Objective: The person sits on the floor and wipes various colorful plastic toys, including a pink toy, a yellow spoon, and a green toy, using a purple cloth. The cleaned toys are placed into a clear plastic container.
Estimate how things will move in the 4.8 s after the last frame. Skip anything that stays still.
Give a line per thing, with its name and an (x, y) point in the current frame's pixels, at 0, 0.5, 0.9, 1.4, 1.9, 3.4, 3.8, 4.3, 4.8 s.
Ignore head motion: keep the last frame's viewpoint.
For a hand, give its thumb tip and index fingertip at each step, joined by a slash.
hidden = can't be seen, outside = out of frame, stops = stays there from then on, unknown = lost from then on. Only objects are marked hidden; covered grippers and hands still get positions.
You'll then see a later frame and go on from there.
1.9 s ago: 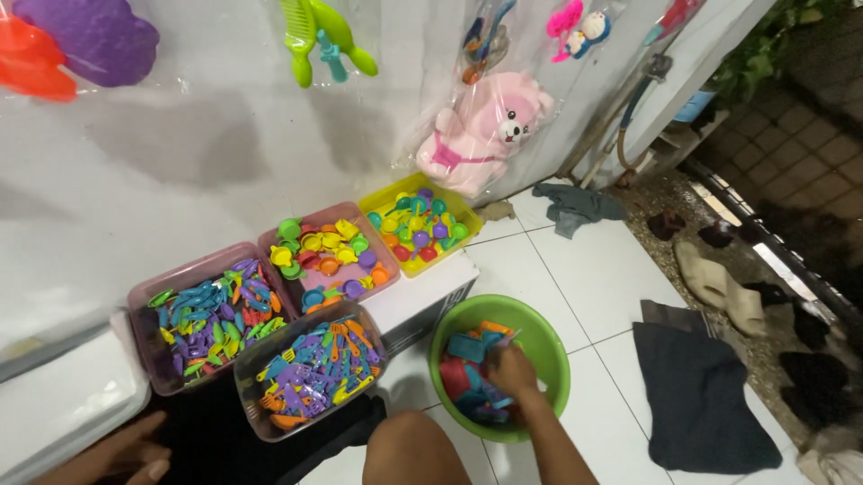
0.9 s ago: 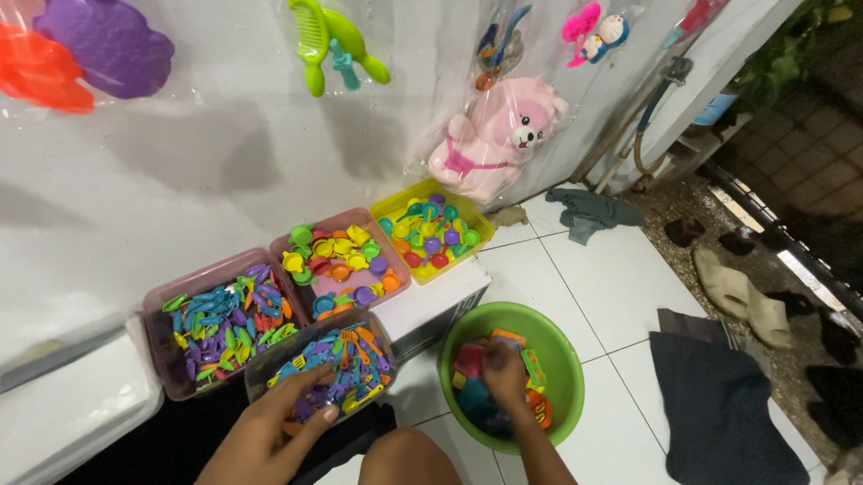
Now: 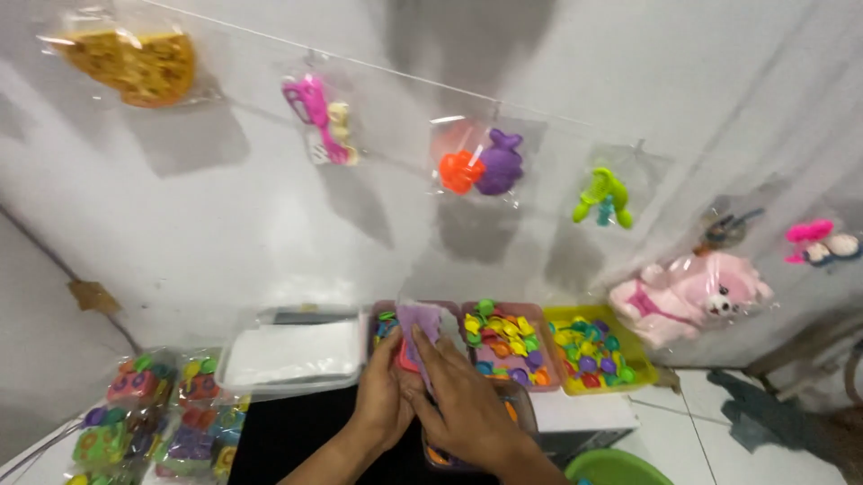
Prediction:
purple and grey cloth: (431, 331) (384, 313) (398, 309) (439, 372) (404, 321) (413, 397) (419, 399) stops
pink toy stove: (410, 353) (365, 344) (365, 317) (367, 334) (384, 357) (380, 376) (385, 376) (392, 345) (397, 359)
left hand: (399, 330)/(425, 324) (357, 318)/(390, 308) (345, 315)/(362, 288) (387, 349)/(385, 315) (405, 370)/(409, 345) (397, 392)/(402, 374) (402, 398)/(402, 394) (409, 366)/(398, 346) (417, 375)/(412, 356)
right hand: (408, 389)/(417, 329) (391, 354)/(381, 318) (399, 350)/(397, 314) (439, 334)/(430, 316) (425, 366)/(433, 297) (416, 374)/(408, 360) (411, 379)/(405, 369) (419, 352)/(422, 352) (428, 357)/(427, 350)

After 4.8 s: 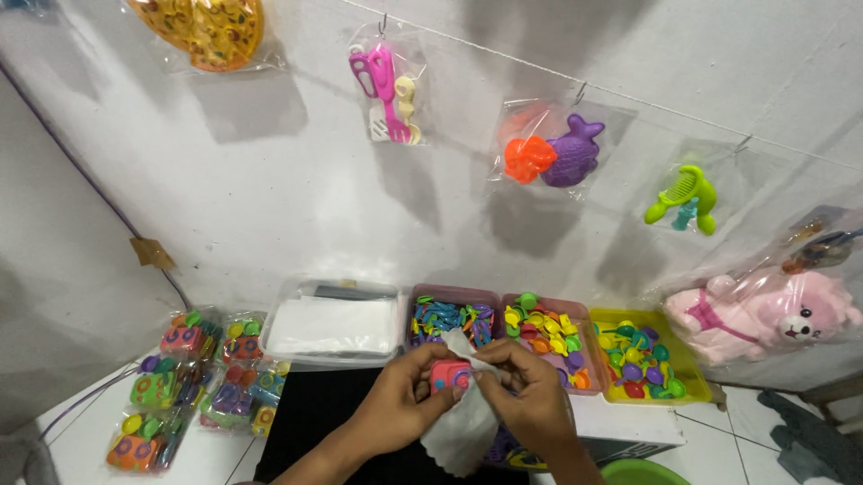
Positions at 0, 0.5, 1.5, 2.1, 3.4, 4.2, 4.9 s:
purple and grey cloth: (461, 420) (465, 428) (461, 431) (464, 418) (461, 401) (462, 353) (464, 353)
pink toy stove: (450, 376) (444, 395) (444, 386) (445, 390) (439, 374) (440, 375) hidden
left hand: (464, 390)/(460, 369) (465, 397)/(460, 371) (463, 397)/(459, 372) (467, 397)/(463, 358) (452, 371)/(458, 358) (436, 354)/(457, 356) (415, 335)/(447, 345)
right hand: (477, 372)/(477, 365) (469, 393)/(476, 384) (470, 388)/(485, 391) (465, 368)/(473, 363) (466, 376)/(455, 345) (436, 396)/(446, 340) (452, 386)/(434, 366)

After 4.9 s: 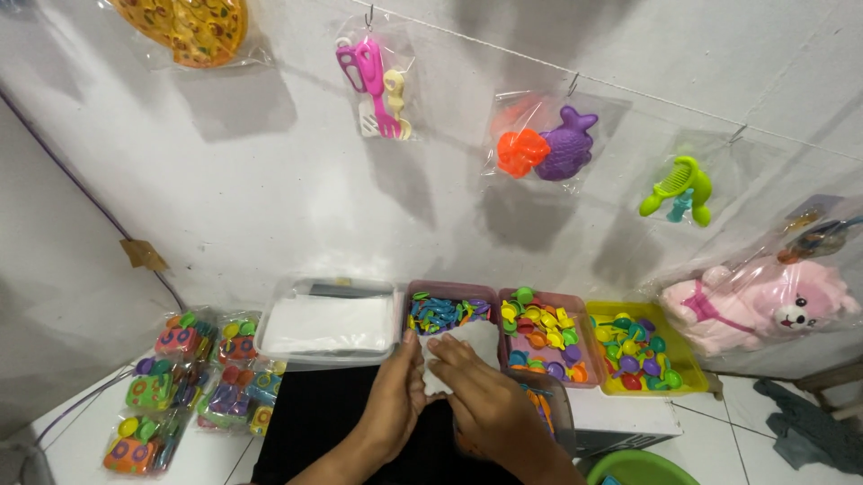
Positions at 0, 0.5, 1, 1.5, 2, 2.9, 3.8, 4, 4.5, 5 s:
purple and grey cloth: (461, 350) (459, 347) (436, 341) (448, 354) (438, 363) (463, 365) (450, 360) (446, 363) (446, 376) (437, 379)
pink toy stove: hidden hidden hidden (424, 341) (423, 339) (441, 376) (440, 387) (435, 390) (434, 368) (432, 347)
left hand: (412, 333)/(444, 342) (431, 348)/(417, 371) (430, 344)/(441, 328) (425, 347)/(442, 335) (416, 334)/(431, 337) (435, 351)/(453, 354) (429, 352)/(449, 363) (424, 353)/(442, 370) (424, 348)/(455, 371) (420, 336)/(442, 347)
right hand: (449, 383)/(431, 364) (433, 372)/(435, 359) (422, 385)/(424, 372) (429, 378)/(446, 371) (434, 388)/(438, 374) (449, 375)/(466, 371) (449, 370)/(447, 363) (444, 374)/(440, 363) (431, 392)/(425, 379) (431, 412)/(426, 400)

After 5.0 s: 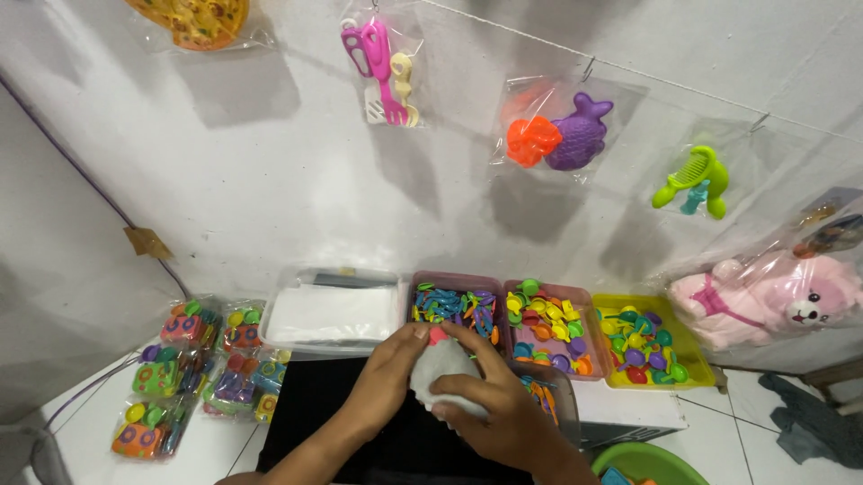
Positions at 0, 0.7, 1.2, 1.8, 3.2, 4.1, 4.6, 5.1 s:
purple and grey cloth: (442, 372) (457, 380) (452, 375) (462, 386) (453, 402) (450, 408) (452, 398) (462, 385)
pink toy stove: (437, 339) (426, 364) (428, 391) (434, 394) (421, 386) (425, 380) (436, 433) (442, 391)
left hand: (424, 328)/(447, 339) (421, 329)/(437, 351) (430, 334)/(442, 373) (436, 338)/(457, 370) (418, 320)/(407, 371) (412, 319)/(422, 367) (434, 343)/(434, 387) (439, 348)/(442, 381)
right hand: (436, 405)/(431, 393) (441, 392)/(455, 374) (445, 368)/(449, 352) (453, 384)/(457, 362) (446, 393)/(450, 358) (451, 381)/(457, 365) (445, 372)/(445, 363) (461, 377)/(456, 349)

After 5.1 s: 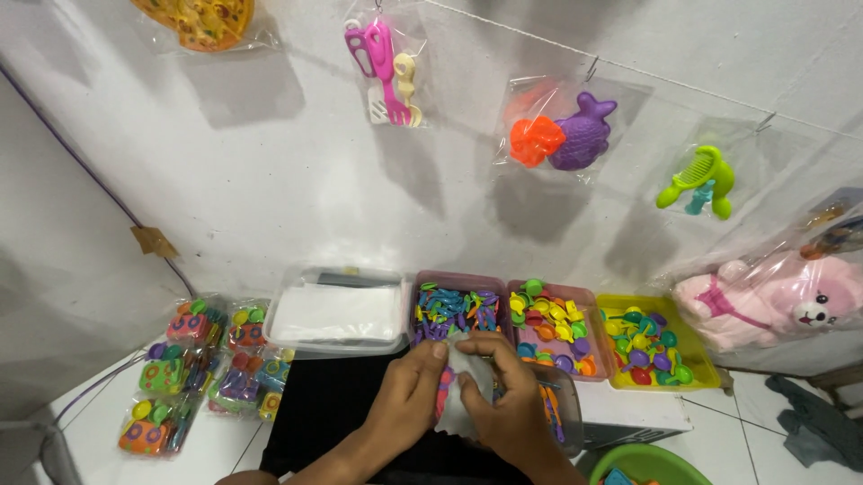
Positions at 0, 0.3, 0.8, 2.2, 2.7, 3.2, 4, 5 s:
purple and grey cloth: (464, 385) (463, 381) (462, 381) (461, 377) (443, 376) (444, 383) (462, 389) (514, 385)
pink toy stove: (444, 391) (440, 373) (436, 351) (435, 356) (420, 338) (417, 341) (439, 340) (406, 356)
left hand: (441, 348)/(444, 381) (431, 336)/(441, 361) (412, 326)/(427, 344) (454, 353)/(435, 358) (429, 331)/(433, 321) (427, 333)/(412, 333) (429, 333)/(439, 314) (400, 336)/(402, 325)
right hand: (463, 377)/(458, 349) (459, 374)/(461, 348) (465, 359)/(473, 341) (466, 358)/(478, 330) (439, 373)/(452, 330) (441, 364)/(447, 325) (454, 356)/(467, 327) (560, 321)/(541, 313)

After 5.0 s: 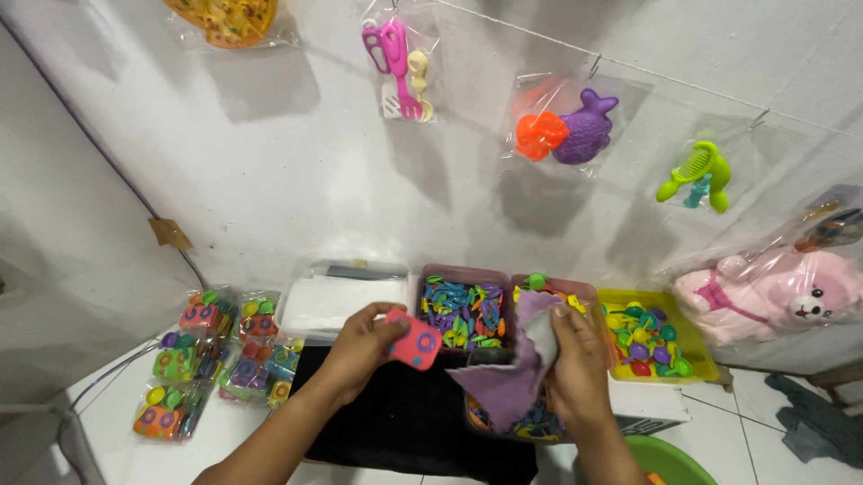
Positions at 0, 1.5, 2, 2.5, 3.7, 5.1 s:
purple and grey cloth: (515, 369) (482, 389) (489, 357) (646, 342) (647, 305) (482, 366)
pink toy stove: (411, 341) (363, 403) stops
left hand: (405, 322)/(407, 312) (487, 369)/(476, 366) (471, 332)/(468, 330) (490, 375)/(485, 336) (494, 362)/(491, 332) (473, 341)/(471, 310)
right hand: (560, 308)/(542, 301) (510, 317)/(488, 308) (517, 326)/(514, 327) (648, 315)/(661, 300) (634, 293)/(649, 280) (498, 330)/(478, 324)

